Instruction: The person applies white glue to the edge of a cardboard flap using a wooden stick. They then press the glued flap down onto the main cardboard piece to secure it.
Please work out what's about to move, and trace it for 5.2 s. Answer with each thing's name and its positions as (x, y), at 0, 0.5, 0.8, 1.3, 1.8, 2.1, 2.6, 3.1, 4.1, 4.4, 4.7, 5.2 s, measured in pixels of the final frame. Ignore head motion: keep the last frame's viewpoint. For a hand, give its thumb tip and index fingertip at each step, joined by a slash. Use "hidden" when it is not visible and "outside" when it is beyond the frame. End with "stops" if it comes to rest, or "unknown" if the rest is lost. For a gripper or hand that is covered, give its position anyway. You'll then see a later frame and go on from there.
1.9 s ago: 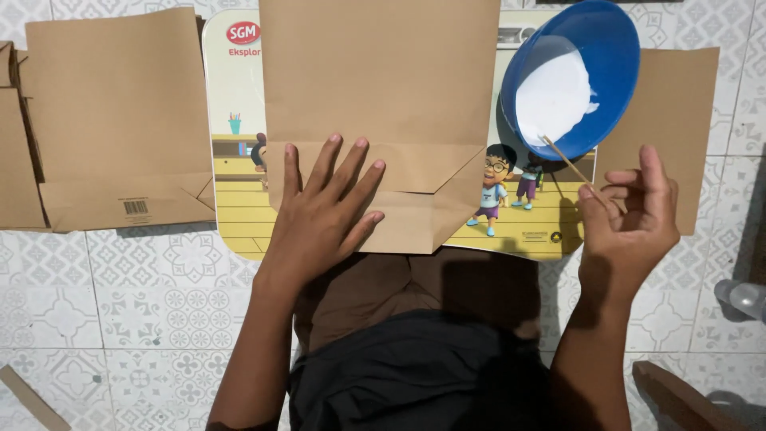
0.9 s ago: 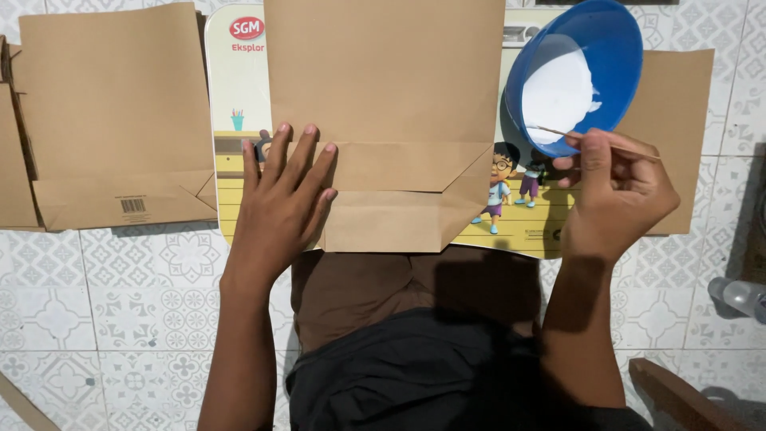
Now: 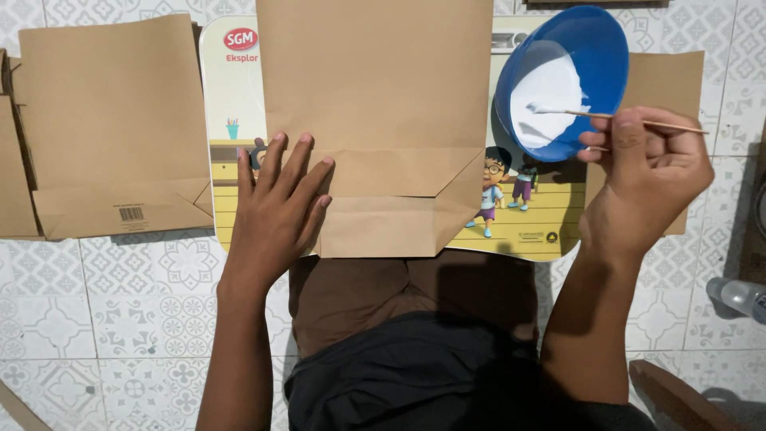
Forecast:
wooden glue stick: (616, 119) (606, 123) (599, 130) (611, 144) (524, 210) (428, 259) (413, 266) (410, 263) (418, 264) (410, 264) (428, 265) (430, 267)
brown paper bag with open flap: (375, 126) (374, 128) (375, 128) (376, 133) (380, 141) stops
left hand: (325, 193)/(328, 166) (322, 194)/(327, 166) (321, 196)/(330, 165) (316, 206)/(322, 172) (318, 206)/(324, 170) stops
right hand: (625, 107)/(627, 116) (616, 110)/(617, 110) (605, 117)/(604, 121) (624, 143)/(624, 149) (535, 221)/(537, 226) (430, 262)/(439, 260) (399, 262)/(402, 264) (396, 261)/(399, 262) (405, 258)/(405, 262) (394, 262)/(396, 263) (417, 258)/(417, 260) (416, 260)/(417, 263)

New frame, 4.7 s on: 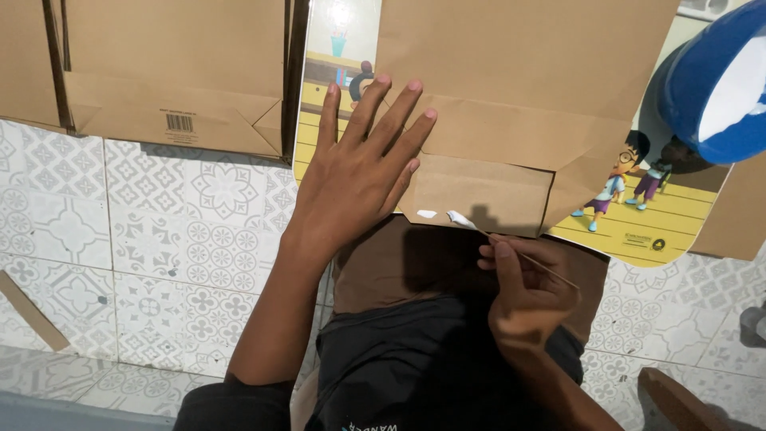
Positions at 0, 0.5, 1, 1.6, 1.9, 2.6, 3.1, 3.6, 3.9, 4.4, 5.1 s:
wooden glue stick: (512, 249) (513, 251) (524, 253) (523, 253) (513, 253) (527, 251) (528, 260) (534, 267) (556, 272) (563, 275) (541, 283)
right hand: (507, 241)/(505, 242) (505, 243)/(504, 245) (512, 242)/(507, 246) (515, 246)/(514, 245) (501, 241)/(499, 245) (515, 242)/(518, 241) (519, 248)/(517, 248) (520, 251)/(514, 249) (549, 256)/(547, 254) (554, 257)/(555, 256) (534, 267)/(523, 283)

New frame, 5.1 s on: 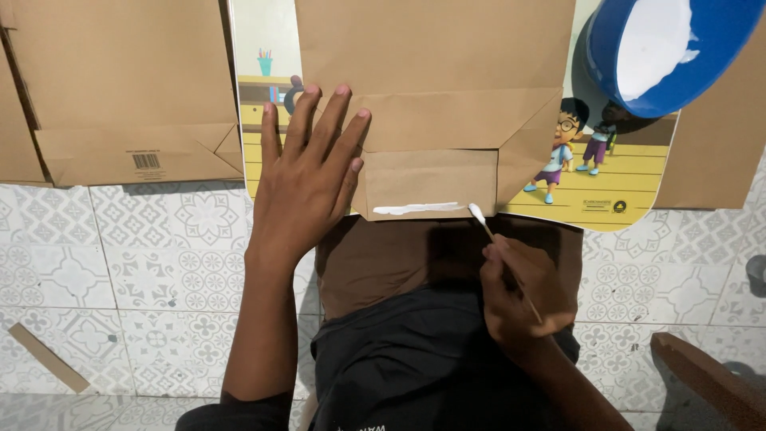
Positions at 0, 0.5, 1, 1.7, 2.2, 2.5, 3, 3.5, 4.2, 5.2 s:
wooden glue stick: (506, 262) (487, 260) (504, 258) (485, 262) (478, 262) (474, 263) (486, 265) (476, 270) (423, 253) (458, 254)
right hand: (496, 248)/(490, 265) (473, 255)/(481, 241) (493, 243)/(489, 270) (472, 260)/(481, 243) (464, 255)/(472, 243) (462, 255)/(468, 244) (474, 263)/(482, 244) (462, 273)/(460, 254) (412, 251)/(409, 234) (446, 249)/(447, 235)

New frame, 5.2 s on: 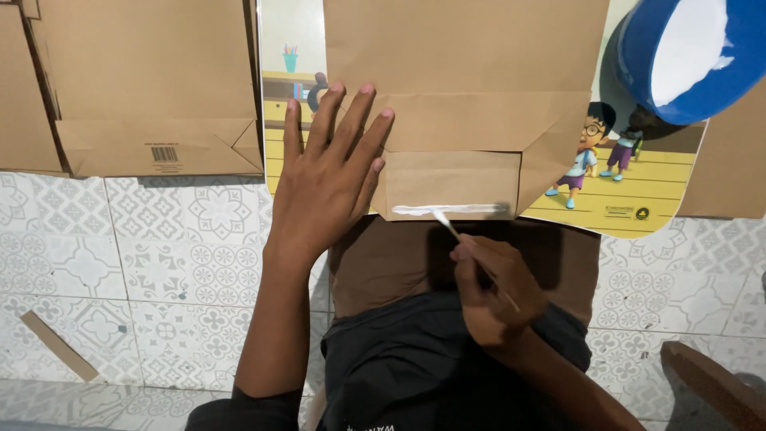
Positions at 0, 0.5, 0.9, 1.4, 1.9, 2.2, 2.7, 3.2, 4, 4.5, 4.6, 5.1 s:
wooden glue stick: (476, 259) (501, 262) (532, 271) (527, 267) (488, 271) (493, 261) (493, 263) (621, 238) (733, 121) outside outside (660, 194)
brown paper bag with open flap: (458, 98) (458, 98) (457, 99) (457, 98) (460, 99) (457, 98) (458, 96) (449, 95) (448, 77) (447, 76) (449, 77) (448, 85)
left hand: (381, 156)/(390, 110) (378, 156)/(390, 112) (377, 155)/(389, 112) (376, 155)/(388, 113) (378, 156)/(390, 113) (377, 155)/(389, 112) (377, 155)/(389, 112) (366, 153)/(379, 112) (363, 154)/(381, 109) (362, 153)/(374, 108) (363, 151)/(366, 102) (364, 148)/(367, 98)
right hand: (464, 253)/(466, 239) (485, 252)/(476, 260) (526, 256)/(508, 258) (523, 251)/(517, 254) (478, 268)/(478, 248) (481, 255)/(485, 240) (478, 255)/(484, 244) (634, 246)/(606, 239) (710, 108)/(710, 101) (733, 113)/(739, 105) (763, 116)/outside (671, 188)/(678, 195)

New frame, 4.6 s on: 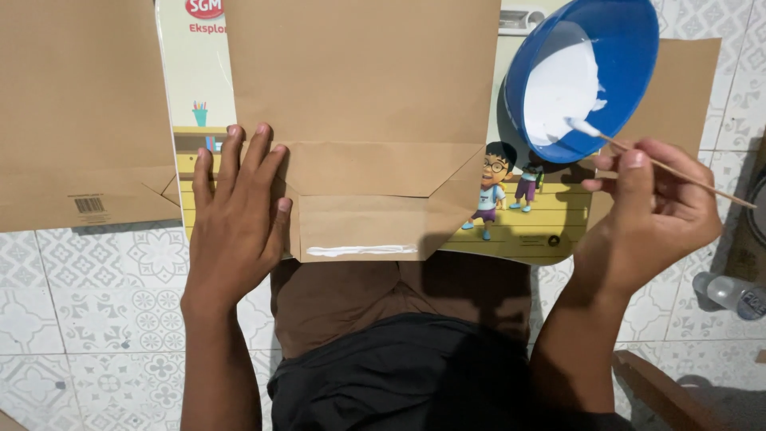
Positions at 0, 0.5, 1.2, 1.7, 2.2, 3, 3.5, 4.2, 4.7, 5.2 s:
wooden glue stick: (661, 164) (561, 224) (519, 248) (508, 248) (510, 252) (521, 248) (522, 247) (511, 263) stops
brown paper bag with open flap: (361, 122) (363, 129) (367, 138) stops
right hand: (635, 152)/(638, 146) (568, 219)/(578, 224) (495, 236)/(502, 242) (485, 241)/(492, 243) (484, 243)/(492, 245) (502, 233)/(506, 236) (503, 232)/(508, 238) (499, 242)/(496, 249) (500, 243)/(497, 251) (498, 243)/(504, 248)

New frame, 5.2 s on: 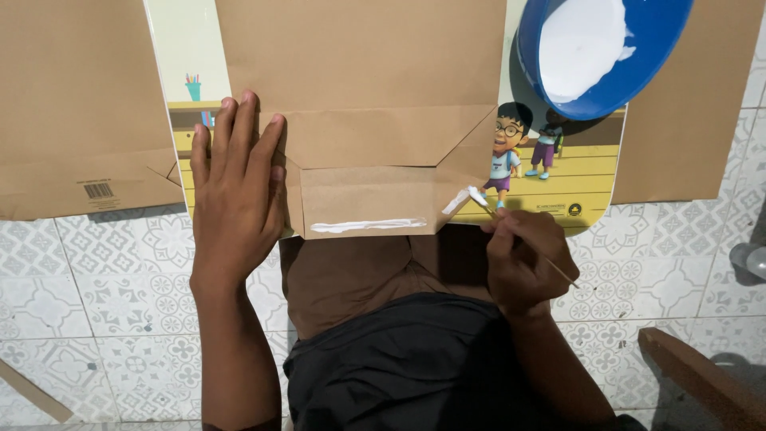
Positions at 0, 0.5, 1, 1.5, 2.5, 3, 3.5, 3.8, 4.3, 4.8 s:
wooden glue stick: (523, 237) (515, 247) (526, 239) (526, 232) (647, 112) (680, 106) (452, 195) (378, 211) (360, 210) (352, 213)
brown paper bag with open flap: (364, 104) (366, 104) (363, 103) (363, 103) (371, 95) (372, 96) (383, 95) (375, 91) (368, 86) (367, 86)
left hand: (270, 165)/(281, 121) (270, 165)/(281, 119) (269, 166)/(279, 119) (269, 165)/(279, 122) (270, 169)/(265, 122) (274, 176)/(267, 118) (269, 177)/(271, 126) (244, 182)/(268, 127) (249, 192)/(265, 126) (247, 192)/(266, 125)
right hand: (509, 216)/(514, 220) (493, 236)/(496, 236) (513, 222)/(508, 225) (509, 217)/(502, 214) (621, 99)/(620, 92) (688, 114)/(706, 112) (446, 193)/(463, 198) (364, 206)/(368, 207) (341, 206)/(345, 201) (334, 211)/(334, 206)

